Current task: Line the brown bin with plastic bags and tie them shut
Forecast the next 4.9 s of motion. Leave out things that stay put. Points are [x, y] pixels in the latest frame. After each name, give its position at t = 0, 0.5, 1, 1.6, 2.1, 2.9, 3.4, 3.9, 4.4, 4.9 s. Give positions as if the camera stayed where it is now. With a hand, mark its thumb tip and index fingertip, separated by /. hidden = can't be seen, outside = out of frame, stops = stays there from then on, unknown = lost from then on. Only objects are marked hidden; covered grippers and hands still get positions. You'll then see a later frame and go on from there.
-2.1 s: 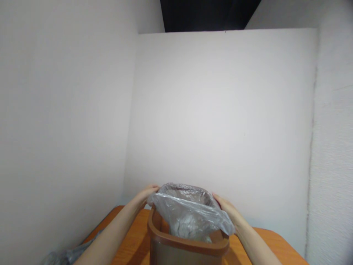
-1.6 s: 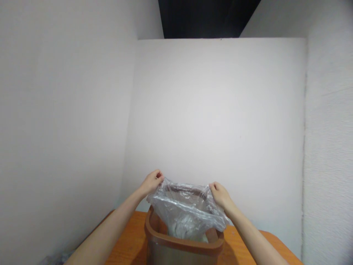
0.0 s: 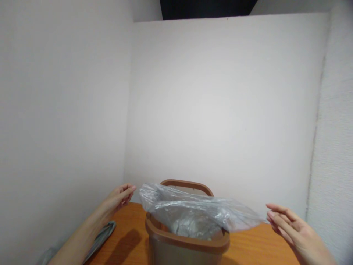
gray plastic bag with trash: [191, 213] [191, 214] [190, 211] [192, 208] [191, 209] [186, 216] [187, 212] [195, 222] [198, 226] [188, 209]
left hand: [138, 186]/[132, 195] [170, 218]/[178, 176] [167, 196]/[158, 194] [167, 179]/[162, 183] [169, 175]/[166, 181] [200, 194]/[199, 189] [202, 175]/[197, 181] [207, 180]/[202, 172] [190, 171]/[195, 183] [156, 186]/[155, 186]
right hand: [271, 213]/[268, 209] [212, 221]/[209, 185] [217, 205]/[226, 206] [222, 189]/[229, 194] [221, 200]/[216, 192] [195, 176]/[193, 174] [192, 223]/[183, 190] unknown

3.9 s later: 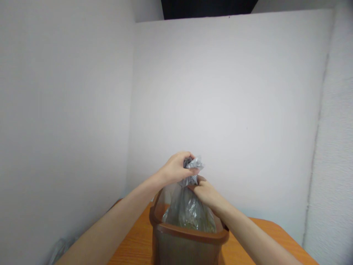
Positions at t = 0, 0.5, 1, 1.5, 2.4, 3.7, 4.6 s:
gray plastic bag with trash: [188, 208] [191, 212] [184, 199] [188, 201] [186, 196] [185, 207] [184, 205]
left hand: [200, 172]/[196, 165] [186, 164]/[190, 176] [155, 179]/[155, 179] [144, 188]/[159, 181] [161, 165]/[170, 168] [188, 176]/[186, 191] [186, 195]/[186, 196]

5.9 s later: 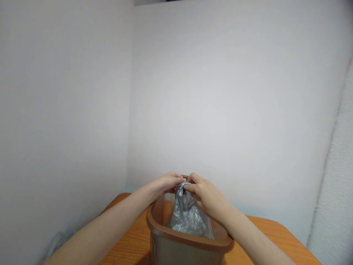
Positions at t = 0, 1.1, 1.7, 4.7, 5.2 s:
gray plastic bag with trash: [188, 217] [191, 228] [189, 219] hidden outside
left hand: [190, 180]/[187, 187] [174, 190]/[176, 189] [179, 173]/[179, 173] unknown
right hand: [193, 193]/[185, 196] [219, 214]/[215, 225] [187, 194]/[188, 194] unknown

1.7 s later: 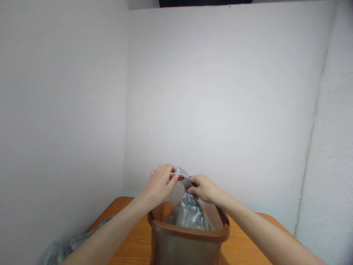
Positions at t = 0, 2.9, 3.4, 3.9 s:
gray plastic bag with trash: [190, 213] hidden [306, 246] [306, 246]
empty gray plastic bag: [71, 247] hidden hidden [93, 182]

